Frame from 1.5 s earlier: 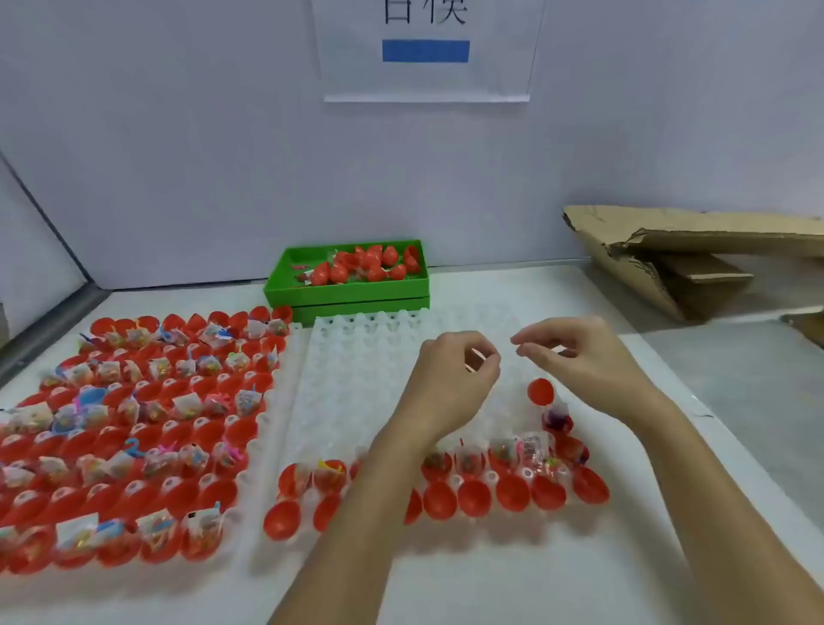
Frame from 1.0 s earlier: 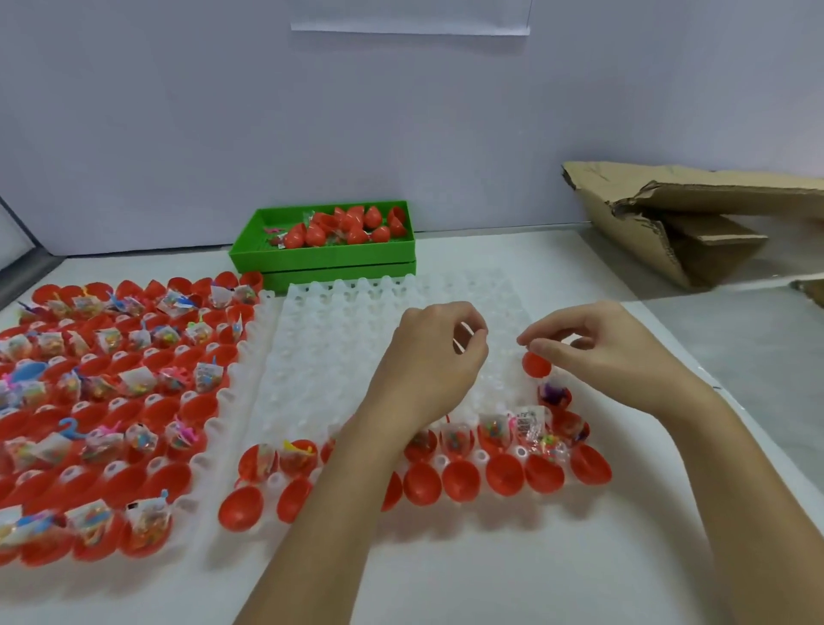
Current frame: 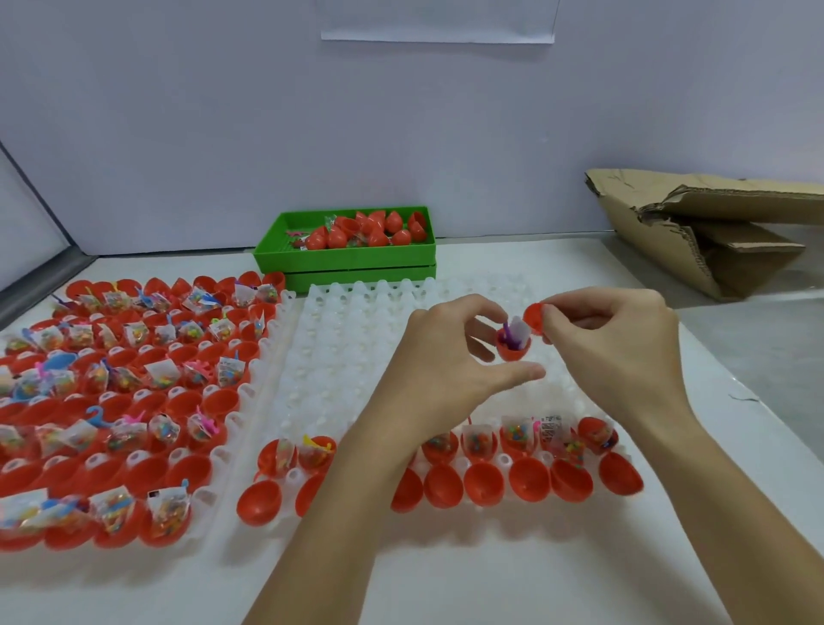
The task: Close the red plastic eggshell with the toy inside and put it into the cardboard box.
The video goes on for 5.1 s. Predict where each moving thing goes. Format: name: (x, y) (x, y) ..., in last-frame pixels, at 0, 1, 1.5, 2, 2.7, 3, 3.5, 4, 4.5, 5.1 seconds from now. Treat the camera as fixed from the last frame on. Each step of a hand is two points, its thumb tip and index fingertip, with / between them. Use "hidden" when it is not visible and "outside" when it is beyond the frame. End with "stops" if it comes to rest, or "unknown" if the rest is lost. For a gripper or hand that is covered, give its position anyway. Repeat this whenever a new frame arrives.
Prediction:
red plastic eggshell with purple toy: (523, 331) (493, 308) (502, 296) (497, 302) (496, 314) stops
left hand: (542, 366)/(513, 326) (488, 315)/(481, 291) (489, 320)/(484, 286) (488, 321)/(485, 283) (499, 321)/(495, 299) (496, 322)/(497, 308) (493, 322)/(494, 296) (489, 329)/(493, 295) (492, 336)/(485, 284) (501, 330)/(497, 288)
right hand: (547, 306)/(535, 300) (523, 305)/(519, 285) (538, 300)/(516, 279) (531, 308)/(514, 287) (518, 322)/(512, 292) (522, 321)/(512, 289) (522, 321)/(512, 288) (516, 325)/(504, 291) (520, 324)/(510, 287) (520, 325)/(514, 287)

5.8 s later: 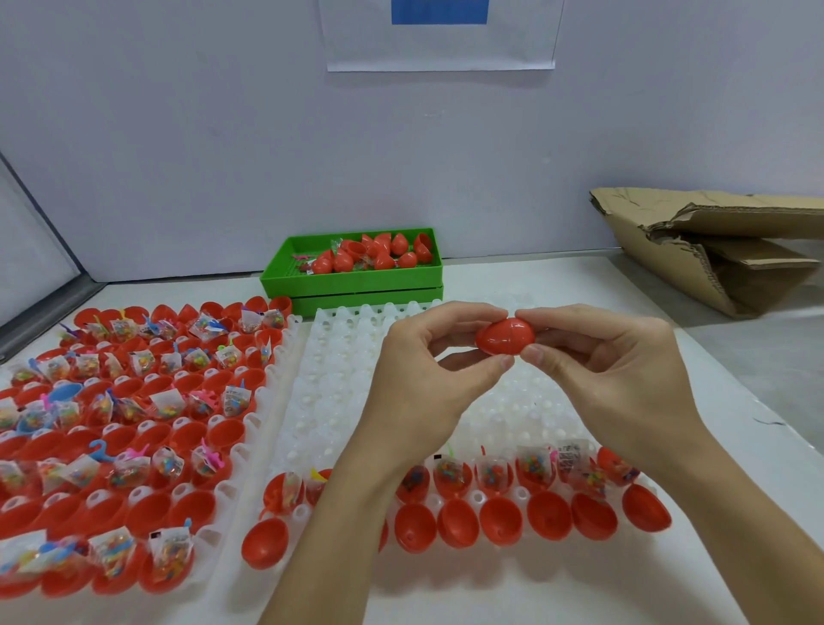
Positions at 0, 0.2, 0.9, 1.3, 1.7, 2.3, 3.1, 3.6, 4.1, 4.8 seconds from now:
red plastic eggshell with purple toy: (506, 336) (504, 336) (511, 338) (511, 334) (510, 338) (507, 347) (512, 329) (508, 355) (511, 339) (530, 337)
left hand: (514, 359)/(512, 315) (516, 355)/(503, 301) (523, 358)/(510, 315) (519, 351)/(509, 310) (525, 356)/(514, 312) (504, 357)/(510, 324) (529, 349)/(520, 315) (512, 377)/(517, 347) (534, 350)/(510, 345) (589, 341)/(564, 296)
right hand: (521, 353)/(517, 313) (520, 354)/(516, 312) (527, 349)/(531, 309) (531, 346)/(533, 306) (528, 353)/(531, 311) (515, 348)/(517, 326) (541, 333)/(529, 303) (517, 361)/(519, 344) (499, 352)/(486, 336) (531, 346)/(497, 331)

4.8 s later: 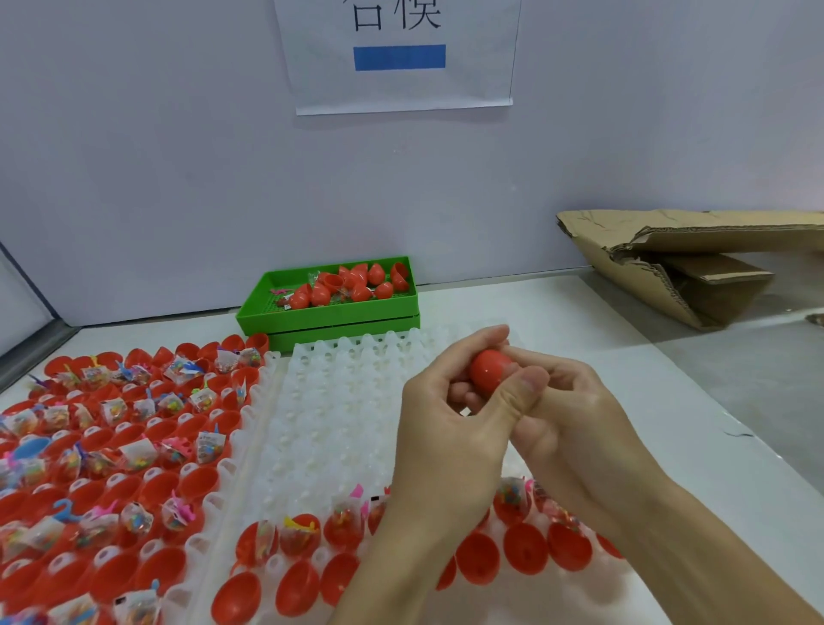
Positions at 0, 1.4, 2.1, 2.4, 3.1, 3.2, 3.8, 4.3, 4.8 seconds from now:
red plastic eggshell with purple toy: (492, 371) (505, 359) (485, 367) (483, 367) (499, 361) (487, 349) (439, 331) (430, 338) (457, 344)
left hand: (545, 374)/(523, 328) (495, 373)/(508, 334) (550, 376)/(498, 321) (537, 368)/(513, 328) (507, 379)/(504, 345) (493, 353)/(491, 336) (422, 330)/(451, 329) (445, 348)/(426, 323) (462, 357)/(445, 320)
right hand: (493, 380)/(460, 366) (534, 324)/(459, 342) (508, 343)/(453, 366) (500, 354)/(459, 374) (529, 308)/(443, 363) (536, 309)/(435, 372) (518, 326)/(452, 364) (444, 317)/(412, 341) (475, 320)/(430, 346)

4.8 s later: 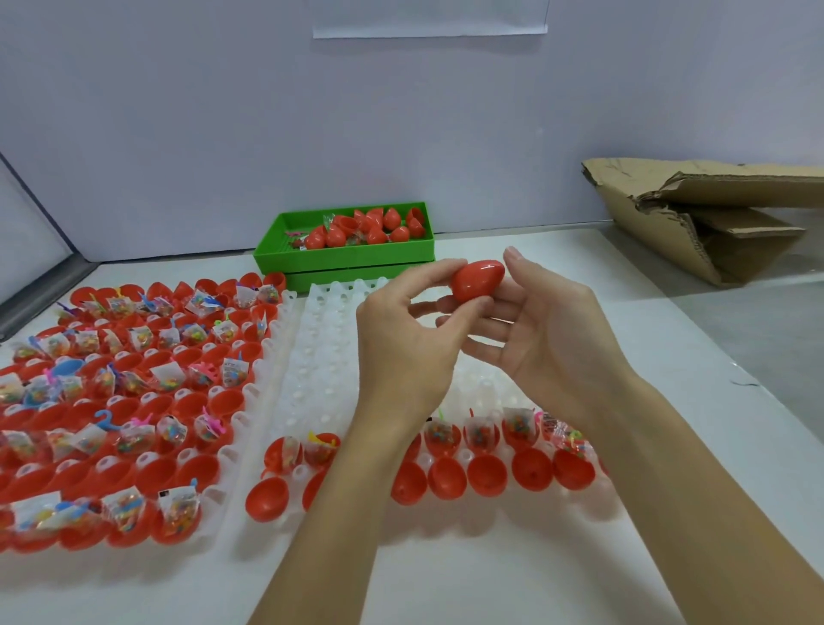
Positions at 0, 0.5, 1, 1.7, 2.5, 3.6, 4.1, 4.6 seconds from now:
red plastic eggshell with purple toy: (478, 280) (477, 293) (472, 286) (475, 286) (500, 283) (484, 272) (582, 152) hidden
left hand: (482, 293)/(467, 256) (446, 306)/(454, 259) (458, 306)/(474, 259) (513, 292)/(467, 252) (518, 312)/(481, 249) (506, 283)/(491, 258) (482, 300)/(463, 260) (455, 283)/(441, 257)
right hand: (497, 256)/(450, 283) (492, 271)/(451, 297) (489, 265)/(446, 278) (463, 291)/(447, 274) (515, 245)/(458, 292) (483, 264)/(485, 260) (569, 156)/(567, 158) (616, 158)/(628, 162)

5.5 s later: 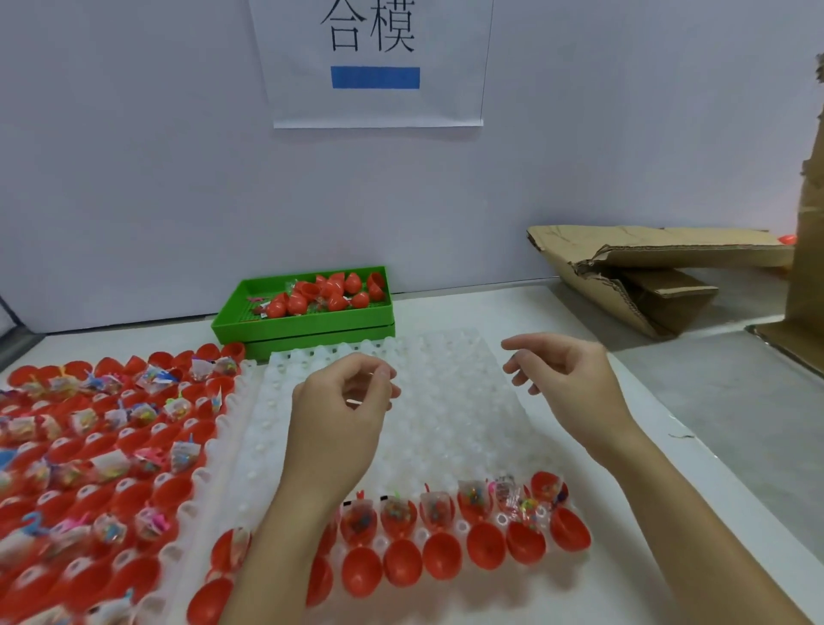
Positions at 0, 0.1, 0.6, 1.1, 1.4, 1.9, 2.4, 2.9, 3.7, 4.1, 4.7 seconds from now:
red plastic eggshell with toy in clear packet: (221, 576) (221, 576) (221, 576) (221, 576) (221, 576) (221, 576) (221, 576) (221, 576) (236, 564) (295, 422) (402, 386)
left hand: (378, 369)/(395, 377) (373, 367)/(393, 377) (389, 369)/(407, 378) (272, 420)/(286, 421) (257, 568)/(263, 477) outside/(268, 490) (245, 592)/(275, 480) (209, 599)/(266, 498) (225, 566)/(249, 510) (292, 449)/(279, 414) (406, 408)/(387, 387)
right hand: (524, 350)/(503, 342) (521, 353)/(500, 346) (514, 360)/(492, 354) (516, 363)/(490, 357) (530, 365)/(505, 361) (532, 365)/(509, 359) (528, 366)/(510, 352) (530, 365)/(511, 351) (535, 366)/(515, 353) (471, 335)/(446, 321) (408, 378)/(393, 353)

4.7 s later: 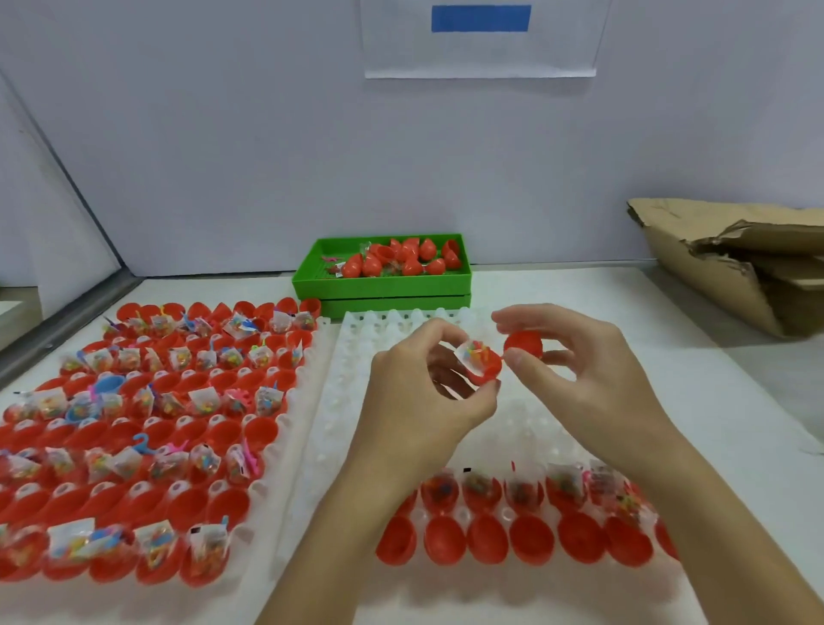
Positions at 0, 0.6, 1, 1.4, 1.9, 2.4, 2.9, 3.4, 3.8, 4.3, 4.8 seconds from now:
red plastic eggshell with toy in clear packet: (501, 356) (515, 391) (514, 389) (518, 401) (526, 410) (524, 406) (516, 393) (502, 387) (512, 396) stops
left hand: (500, 381)/(482, 355) (506, 412)/(496, 377) (511, 408)/(501, 381) (515, 422)/(504, 380) (521, 429)/(519, 388) (516, 424)/(517, 391) (513, 412)/(503, 379) (500, 404)/(491, 378) (501, 415)/(500, 383) (507, 415)/(497, 381) (510, 414)/(499, 384)
right hand: (504, 348)/(491, 320) (501, 350)/(496, 353) (497, 359)/(495, 358) (496, 366)/(481, 343) (502, 386)/(489, 388) (510, 384)/(491, 393) (521, 364)/(496, 364) (509, 395)/(503, 393) (498, 385)/(482, 384) (498, 383)/(476, 360) (507, 388)/(488, 391)

